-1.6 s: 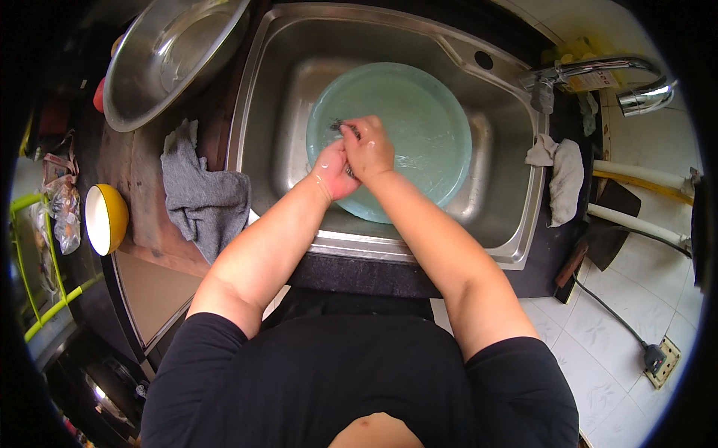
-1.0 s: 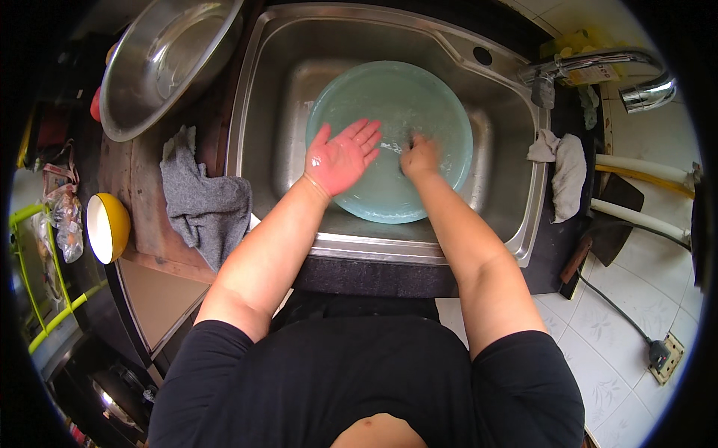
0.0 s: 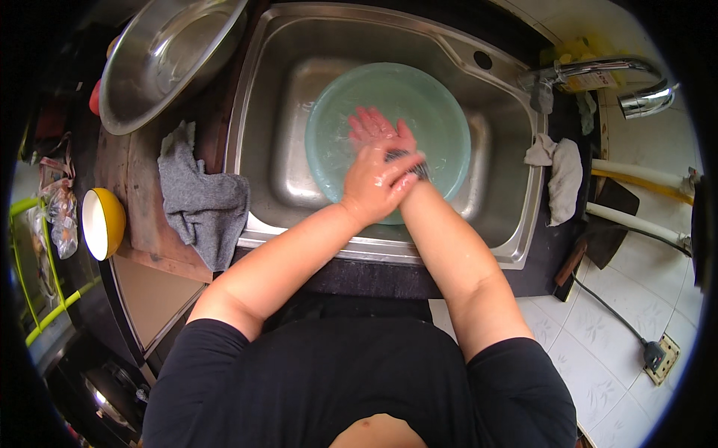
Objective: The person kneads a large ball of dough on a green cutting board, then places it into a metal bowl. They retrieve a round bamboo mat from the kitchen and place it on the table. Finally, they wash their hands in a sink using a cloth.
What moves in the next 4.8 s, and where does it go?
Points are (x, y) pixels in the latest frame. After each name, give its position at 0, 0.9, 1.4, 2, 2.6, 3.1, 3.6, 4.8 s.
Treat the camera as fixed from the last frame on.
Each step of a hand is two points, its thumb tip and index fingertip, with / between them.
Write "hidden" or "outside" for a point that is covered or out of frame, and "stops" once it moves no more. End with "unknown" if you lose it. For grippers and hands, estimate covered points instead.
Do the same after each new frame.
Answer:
steel wool scrubber: (408, 164) (317, 149) (406, 178) (344, 146) (340, 146) (326, 145) (336, 152) (430, 134)
left hand: (409, 174)/(415, 152) (328, 121)/(320, 125) (409, 183)/(417, 162) (369, 135)/(361, 129) (359, 127)/(352, 122) (348, 117)/(339, 114) (346, 122)/(339, 122) (374, 140)/(389, 140)
right hand: (398, 120)/(365, 110) (402, 143)/(365, 135) (386, 128)/(362, 123) (386, 137)/(351, 132) (458, 135)/(405, 112) (436, 129)/(386, 106) (419, 124)/(380, 113) (382, 136)/(379, 133)

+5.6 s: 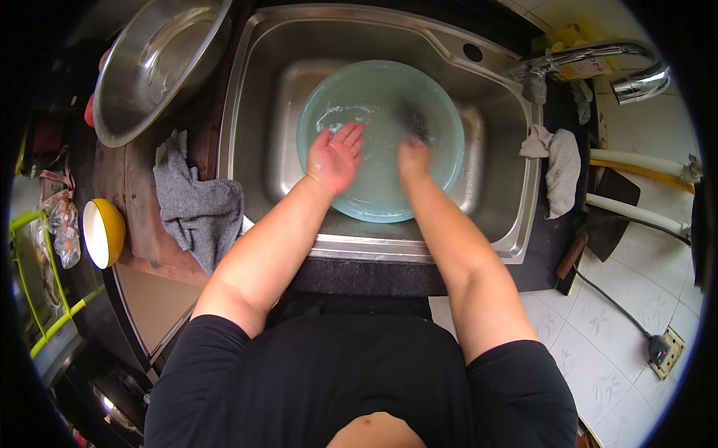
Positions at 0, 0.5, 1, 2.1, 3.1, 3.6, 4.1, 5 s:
left hand: (331, 128)/(357, 125) (340, 138)/(346, 132) (359, 138)/(347, 120) (364, 135)/(355, 125) (376, 143)/(375, 134) (361, 132)/(365, 138) (357, 132)/(362, 138) (324, 118)/(361, 124)
right hand: (401, 137)/(398, 141) (336, 137)/(333, 135) (361, 133)/(350, 138) (345, 179)/(354, 135) (369, 160)/(377, 124) (362, 159)/(351, 127) (362, 158)/(342, 129) (403, 133)/(416, 117)

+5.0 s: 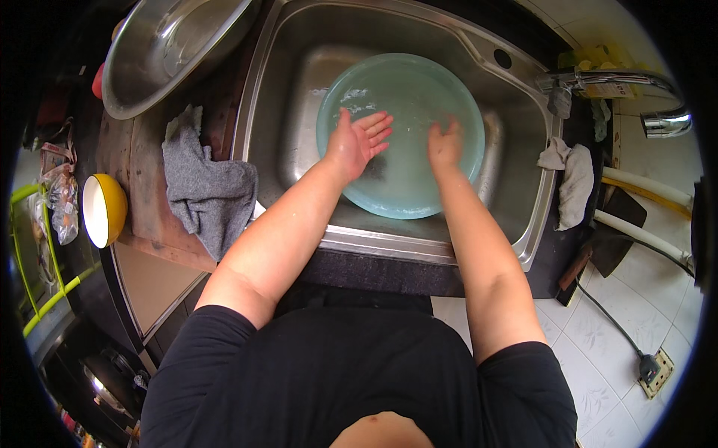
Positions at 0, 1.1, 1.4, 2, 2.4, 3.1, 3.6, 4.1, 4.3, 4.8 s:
steel wool scrubber: (360, 129) (360, 129) (360, 129) (360, 129) (360, 129) (360, 129) (360, 129) (416, 129) (370, 171) (436, 105)
left hand: (347, 106)/(383, 116) (358, 121)/(366, 118) (344, 113)/(363, 114) (386, 150)/(391, 151) (409, 186)/(409, 183) (348, 119)/(363, 121) (357, 115)/(369, 114) (331, 142)/(319, 130) (336, 147)/(322, 137) (336, 155)/(318, 140)
right hand: (423, 130)/(438, 115) (359, 166)/(349, 154) (419, 133)/(423, 122) (338, 164)/(338, 164) (378, 145)/(371, 161) (413, 127)/(399, 133) (353, 145)/(351, 130) (412, 155)/(411, 141) (374, 179)/(370, 162) (436, 122)/(432, 110)

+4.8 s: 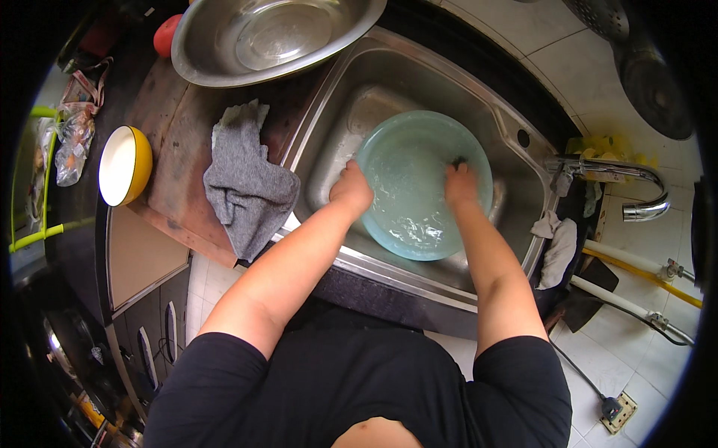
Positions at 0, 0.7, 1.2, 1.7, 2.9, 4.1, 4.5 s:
steel wool scrubber: (459, 166) (471, 225) (484, 216) stops
teal plastic basin: (423, 185) (442, 182) (496, 134) (419, 166) (431, 176) stops
left hand: (363, 187)/(349, 169) (401, 171)/(400, 165) (412, 176)/(408, 186) (368, 156)/(362, 149) (473, 180)/(484, 185) (464, 219)/(467, 215) (477, 217)/(475, 213)
right hand: (452, 179)/(451, 168) (469, 234)/(471, 224) (546, 185)/(565, 176) (478, 164)/(468, 167) (472, 170)/(463, 162) (466, 189)/(455, 194) (478, 190)/(469, 184)

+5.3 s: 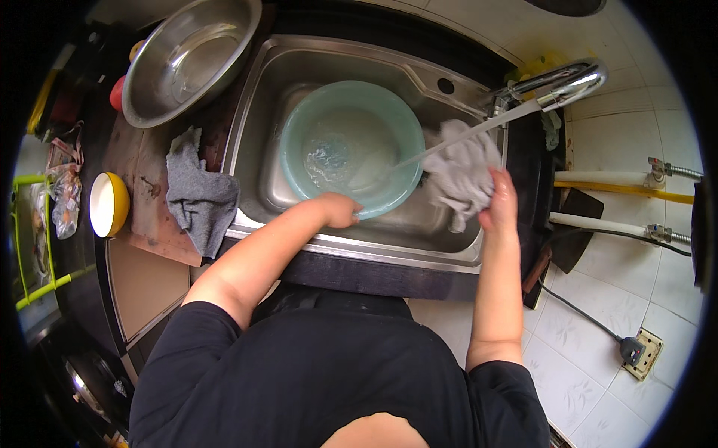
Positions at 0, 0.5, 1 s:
white dishcloth: (462, 171) (364, 159) (364, 159)
left hand: (357, 220)/(359, 208) (310, 190)/(308, 187) (237, 174)/(227, 160)
right hand: (488, 166)/(484, 157) (415, 163)/(410, 161) (398, 155)/(394, 158)

